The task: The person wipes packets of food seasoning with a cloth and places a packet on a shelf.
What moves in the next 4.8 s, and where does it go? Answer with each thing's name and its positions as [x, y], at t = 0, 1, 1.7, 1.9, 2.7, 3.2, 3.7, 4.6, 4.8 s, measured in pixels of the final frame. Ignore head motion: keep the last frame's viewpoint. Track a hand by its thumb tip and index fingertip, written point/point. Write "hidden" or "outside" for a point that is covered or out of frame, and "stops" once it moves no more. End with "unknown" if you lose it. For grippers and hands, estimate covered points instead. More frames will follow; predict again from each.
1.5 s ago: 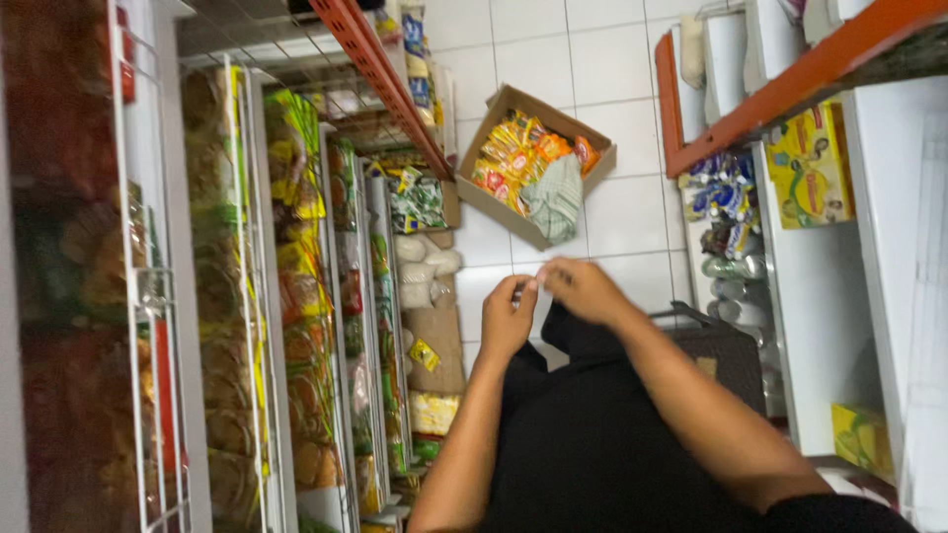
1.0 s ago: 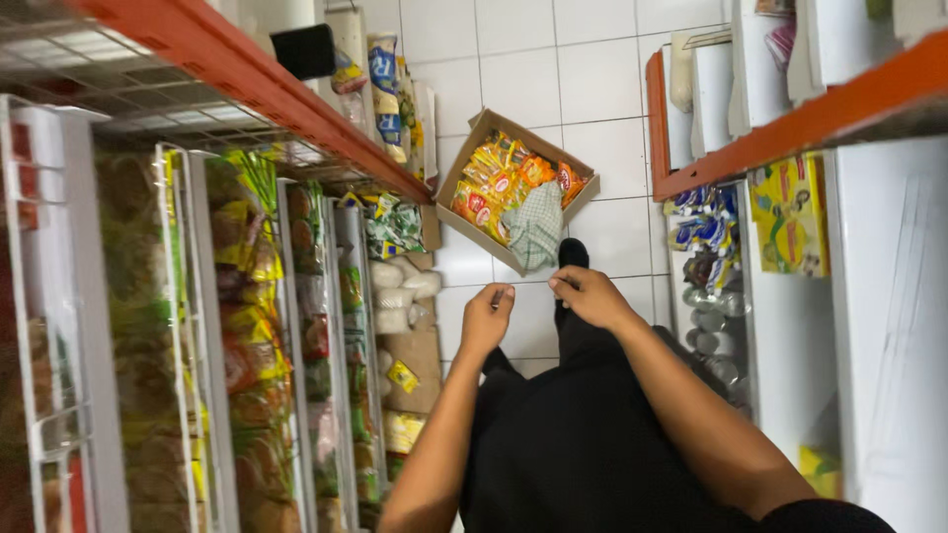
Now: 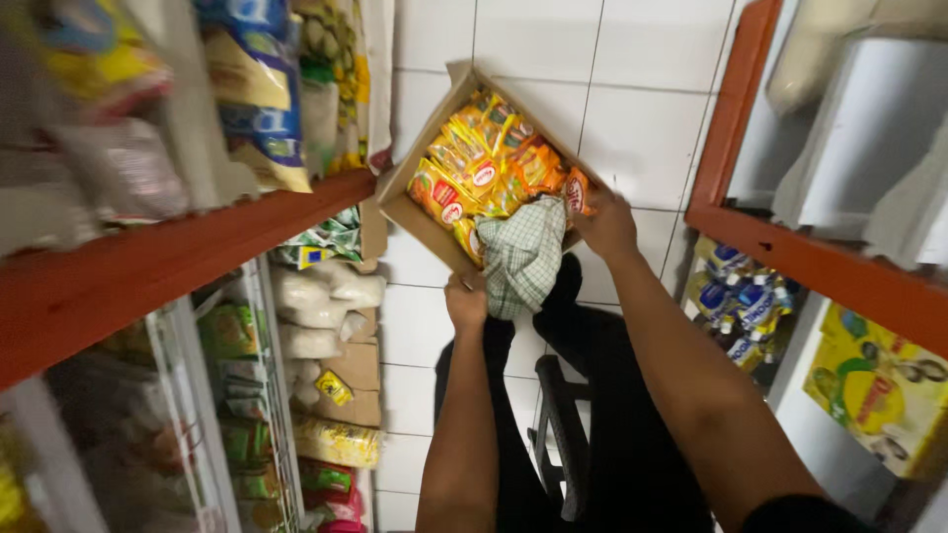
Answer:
open cardboard box of seasoning packets: [492, 185] [533, 215] [610, 419] [624, 482] outside outside outside outside outside
left hand: [480, 275]/[472, 276] [451, 276]/[446, 282] [497, 379]/[482, 368] [544, 419]/[525, 403] outside outside outside outside outside
right hand: [571, 214]/[584, 202] [622, 230]/[624, 218] [657, 503]/[660, 495] outside outside outside outside outside outside

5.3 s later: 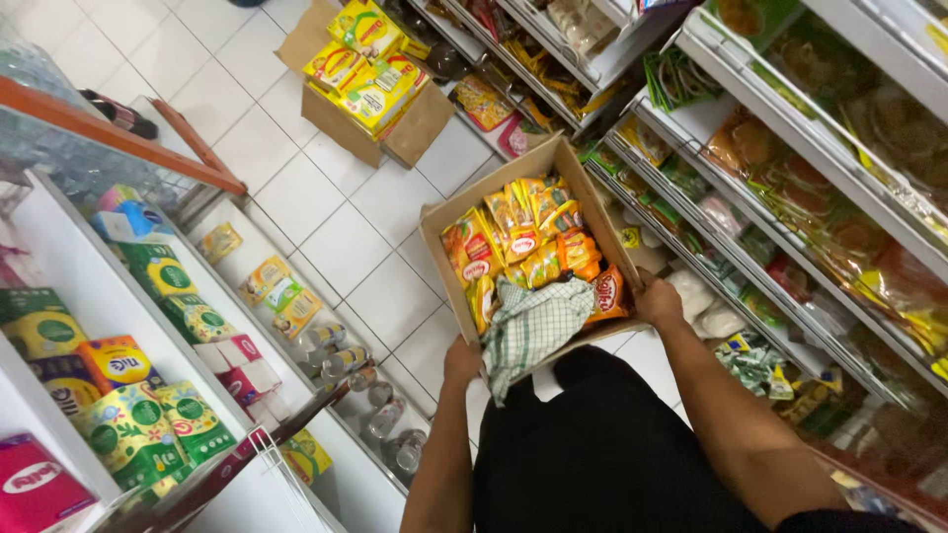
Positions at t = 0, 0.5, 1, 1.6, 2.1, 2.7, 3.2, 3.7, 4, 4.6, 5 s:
open cardboard box of seasoning packets: [533, 255] [514, 261] stops
green and white checked cloth: [533, 326] [533, 331] [545, 358] [765, 318] [726, 413] [739, 338] [761, 363] [626, 316] [615, 334] [580, 322] [569, 303]
orange seasoning packet: [578, 255] [578, 255] [578, 255] [578, 255] [578, 255] [578, 255] [571, 281] [537, 324] [540, 339] [542, 357] [551, 364]
black handheld barcode scanner: hidden hidden [539, 310] [528, 300] [535, 287] stops
left hand: [479, 337]/[474, 335] [502, 344]/[481, 325] [574, 369]/[575, 375] [528, 319]/[516, 318] [538, 294]/[531, 288] [603, 306]/[586, 275] [568, 303]/[562, 276] [558, 332]/[545, 307] [548, 351]/[539, 319] [553, 373]/[555, 350] [556, 377]/[561, 352]
right hand: [633, 286]/[633, 267] [591, 297]/[587, 288] [582, 354]/[568, 344] [866, 333]/[848, 339] [800, 400]/[791, 405] [796, 396]/[811, 417] [801, 335]/[800, 324] [593, 365]/[581, 344] [628, 341]/[623, 320] [593, 339]/[581, 315] [604, 301]/[587, 304]

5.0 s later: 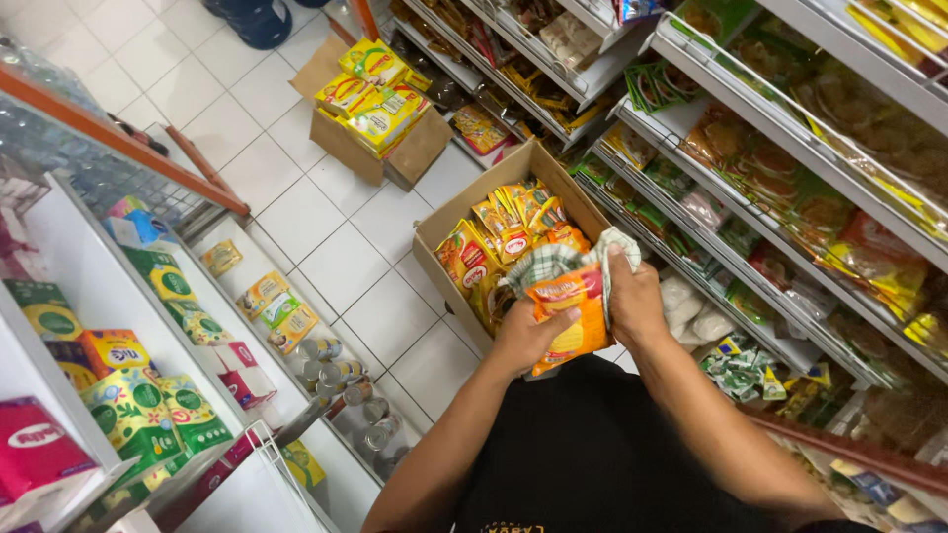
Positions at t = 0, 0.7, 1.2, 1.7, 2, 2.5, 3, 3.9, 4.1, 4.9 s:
green and white checked cloth: [581, 261] [620, 260] [574, 268] [568, 262] [586, 267] [579, 272] [544, 285] [566, 287] [583, 274] [567, 275]
orange seasoning packet: [567, 317] [544, 314] [552, 322] [544, 332] [550, 330] [551, 336] [542, 354] [556, 343] stops
left hand: [573, 311]/[576, 294] [540, 306]/[543, 293] [554, 316]/[553, 298] [553, 320]/[553, 308] [554, 322]/[557, 305] [559, 326]/[561, 315] [556, 342]/[559, 326] [571, 332]/[567, 321] stops
right hand: [611, 251]/[597, 258] [676, 242]/[640, 241] [580, 261]/[575, 269] [567, 307]/[561, 288] [585, 263]/[578, 270] [561, 281]/[561, 278] [551, 322]/[545, 302] [569, 298]/[567, 289] [603, 260]/[598, 270] [591, 255]/[587, 279]

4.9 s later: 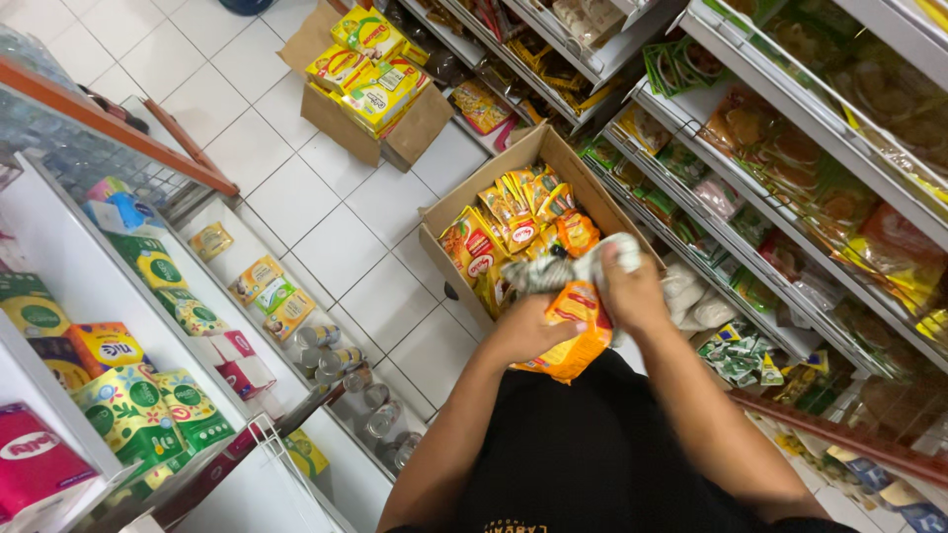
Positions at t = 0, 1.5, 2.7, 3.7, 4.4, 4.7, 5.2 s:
green and white checked cloth: [581, 266] [566, 249] [577, 294] [610, 252] [597, 286] [598, 270] [584, 270]
orange seasoning packet: [569, 332] [546, 301] [529, 278] [543, 297] [505, 295] [500, 290] [476, 268]
left hand: [581, 328]/[576, 317] [546, 291]/[552, 277] [510, 276]/[526, 251] [541, 298]/[534, 258] [497, 290]/[495, 257] [494, 286]/[493, 254] [469, 263]/[463, 235]
right hand: [607, 247]/[601, 271] [586, 258]/[577, 252] [568, 236]/[579, 266] [613, 255]/[619, 249] [617, 251]/[613, 253] [638, 231]/[634, 243] [638, 260]/[637, 256]

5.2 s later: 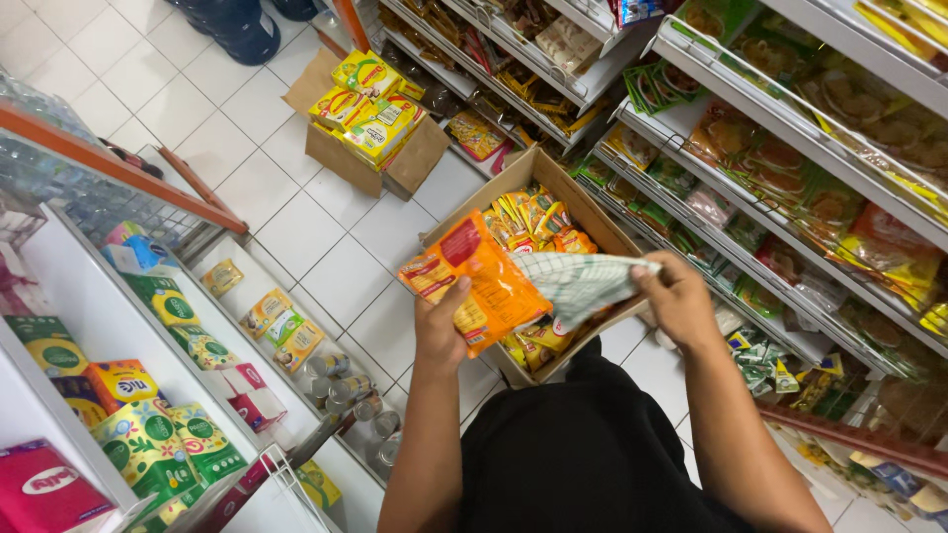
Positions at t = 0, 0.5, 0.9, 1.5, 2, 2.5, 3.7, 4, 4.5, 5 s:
green and white checked cloth: [581, 284] [634, 278] [594, 293] [581, 268] [584, 274] [575, 295] [568, 300] [578, 294] [574, 300] [574, 306]
orange seasoning packet: [474, 284] [501, 296] [534, 310] [555, 310] [550, 312] [532, 304] [522, 304] [527, 297] [513, 289] [500, 283]
left hand: [466, 280]/[461, 253] [506, 291]/[499, 265] [553, 313]/[550, 288] [580, 316]/[573, 295] [571, 314]/[567, 295] [552, 303]/[547, 285] [532, 292]/[524, 273] [542, 301]/[535, 282] [518, 295]/[519, 280] [497, 292]/[495, 271]
right hand: [632, 272]/[632, 269] [652, 275]/[643, 260] [592, 278]/[615, 240] [598, 271]/[589, 257] [586, 273]/[581, 260] [563, 294]/[557, 281] [557, 296]/[552, 300] [571, 282]/[562, 287] [569, 282]/[560, 295] [566, 287]/[562, 304]

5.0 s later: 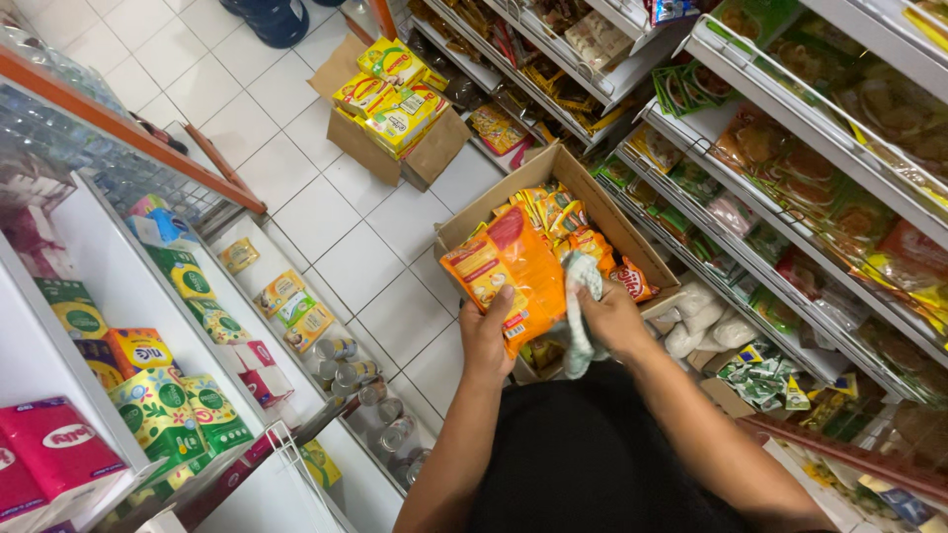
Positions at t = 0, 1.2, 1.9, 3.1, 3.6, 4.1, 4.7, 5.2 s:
green and white checked cloth: [581, 306] [539, 293] [559, 283] [574, 286] [562, 298] [548, 296] [558, 294] [550, 292]
orange seasoning packet: [508, 280] [468, 272] [480, 264] [506, 257] [512, 254] [505, 252] [520, 254] [519, 252]
left hand: [504, 289]/[503, 268] [440, 272]/[472, 232] [447, 267]/[481, 230] [477, 264]/[513, 233] [495, 266]/[520, 241] [485, 274]/[524, 252] [495, 273]/[536, 245] [508, 284]/[541, 248]
right hand: [574, 288]/[569, 305] [536, 354]/[532, 301] [535, 366]/[535, 311] [539, 350]/[545, 298] [533, 373]/[535, 318] [528, 369]/[529, 316] [513, 361]/[517, 322] [512, 362]/[521, 317]

